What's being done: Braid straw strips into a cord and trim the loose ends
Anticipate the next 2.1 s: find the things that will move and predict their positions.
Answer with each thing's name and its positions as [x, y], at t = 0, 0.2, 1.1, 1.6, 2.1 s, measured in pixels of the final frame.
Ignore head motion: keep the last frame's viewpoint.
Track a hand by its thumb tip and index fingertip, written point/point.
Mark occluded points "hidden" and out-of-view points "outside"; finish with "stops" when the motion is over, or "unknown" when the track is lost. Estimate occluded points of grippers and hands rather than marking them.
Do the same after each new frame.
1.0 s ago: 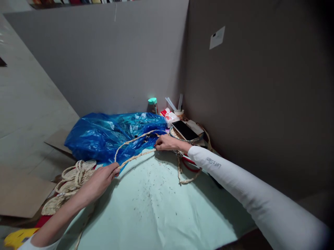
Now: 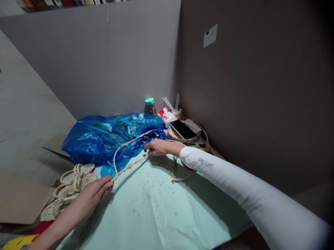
short braided straw cord: [129, 167] [130, 169] [127, 172] [121, 163] [133, 134]
left hand: [115, 182]/[110, 190] [117, 184]/[111, 194] [111, 191]/[111, 192] [111, 175]/[111, 183] [132, 149]/[129, 153]
right hand: [151, 153]/[148, 153] [150, 153]/[152, 153] [150, 152]/[146, 151] [151, 147]/[149, 148] unknown

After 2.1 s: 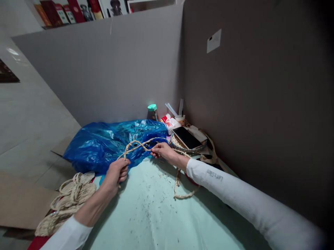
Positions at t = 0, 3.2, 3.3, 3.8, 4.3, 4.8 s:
short braided straw cord: [134, 142] [144, 138] [145, 137] [138, 138] stops
left hand: [132, 159]/[128, 164] [150, 147]/[150, 145] [151, 147]/[151, 146] [148, 147]/[148, 146] [147, 144]/[147, 143] [150, 145]/[151, 144]

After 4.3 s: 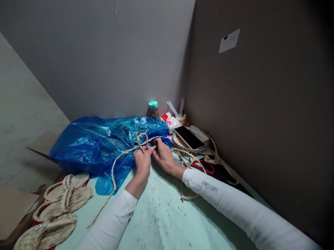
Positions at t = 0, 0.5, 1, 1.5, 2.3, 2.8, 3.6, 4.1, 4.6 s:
short braided straw cord: [141, 135] [141, 135] [138, 131] [141, 128] [151, 151] [160, 134] [160, 130] [166, 133] [155, 129]
small red tie string: hidden hidden [160, 149] [166, 152] [184, 161] [182, 156] [185, 156] [190, 161] [181, 155]
left hand: [149, 144]/[148, 142] [153, 144]/[153, 143] [148, 140]/[149, 139] [160, 141]/[159, 146] [178, 158]/[178, 155] [182, 156]/[178, 155] [182, 156]/[179, 159] [187, 161]/[183, 164] [179, 151]/[175, 149]
right hand: [155, 152]/[153, 145] [157, 150]/[160, 145] [161, 148]/[164, 144] [162, 148]/[163, 155] [188, 161]/[186, 167] [186, 159]/[187, 161] [190, 157]/[187, 158] [193, 151]/[190, 153] [187, 162]/[185, 164]

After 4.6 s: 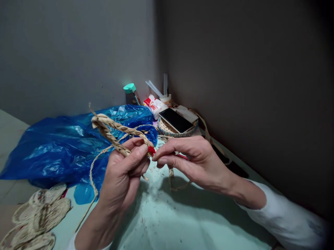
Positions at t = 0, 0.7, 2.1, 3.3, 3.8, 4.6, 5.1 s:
short braided straw cord: [102, 121] [105, 134] [134, 134] [126, 123] [137, 131] [116, 111] [133, 113]
small red tie string: [151, 150] [162, 145] hidden hidden hidden [153, 151] [159, 141]
left hand: [149, 145]/[145, 143] [158, 148]/[154, 141] [165, 151]/[162, 152] [158, 142]/[153, 146] [165, 149]/[159, 163] [145, 136]/[141, 134] [158, 142]/[157, 142]
right hand: [159, 159]/[155, 163] [160, 149]/[158, 150] [161, 156]/[165, 168] [160, 150]/[163, 166] [160, 160]/[170, 173] [153, 157]/[149, 155] [163, 144]/[160, 141]

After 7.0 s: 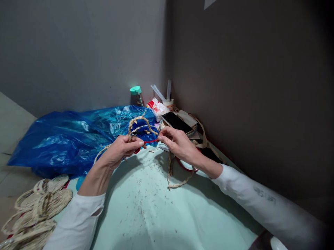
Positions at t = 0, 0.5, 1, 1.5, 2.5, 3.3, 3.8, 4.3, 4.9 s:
short braided straw cord: [137, 119] [136, 124] [132, 117] [138, 124] [134, 124] [136, 125] [138, 126] [138, 126] [133, 125]
left hand: [146, 143]/[143, 147] [144, 145]/[139, 148] [141, 138]/[139, 139] [144, 143]/[142, 141] [143, 144]/[143, 143] [145, 144]/[143, 142] [144, 143]/[143, 140] [145, 143]/[143, 140] [143, 145]/[143, 144]
right hand: [159, 137]/[160, 140] [155, 137]/[155, 138] [146, 138]/[146, 139] [151, 144]/[152, 146] [143, 151]/[144, 153] [144, 142]/[146, 143] [147, 151]/[147, 150] [146, 153]/[145, 151] [141, 143]/[142, 144]

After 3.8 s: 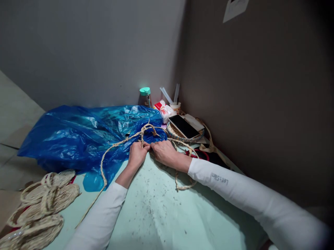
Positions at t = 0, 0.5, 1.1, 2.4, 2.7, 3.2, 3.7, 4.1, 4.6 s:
short braided straw cord: [147, 126] [147, 126] [142, 124] [149, 130] [149, 129] [148, 127] [148, 127] [143, 124] [168, 124]
left hand: [152, 144]/[150, 141] [152, 144]/[150, 140] [150, 146]/[149, 145] [152, 146]/[149, 141] [151, 145]/[149, 141] [151, 145]/[149, 142] [152, 143]/[150, 139] [147, 140]/[146, 138] [165, 144]/[165, 148]
right hand: [155, 151]/[154, 150] [153, 153]/[152, 152] [149, 143]/[150, 144] [148, 162]/[146, 155] [152, 158]/[152, 159] [149, 160]/[150, 160] [151, 163]/[150, 157] [169, 151]/[165, 153] [187, 121]/[175, 129]

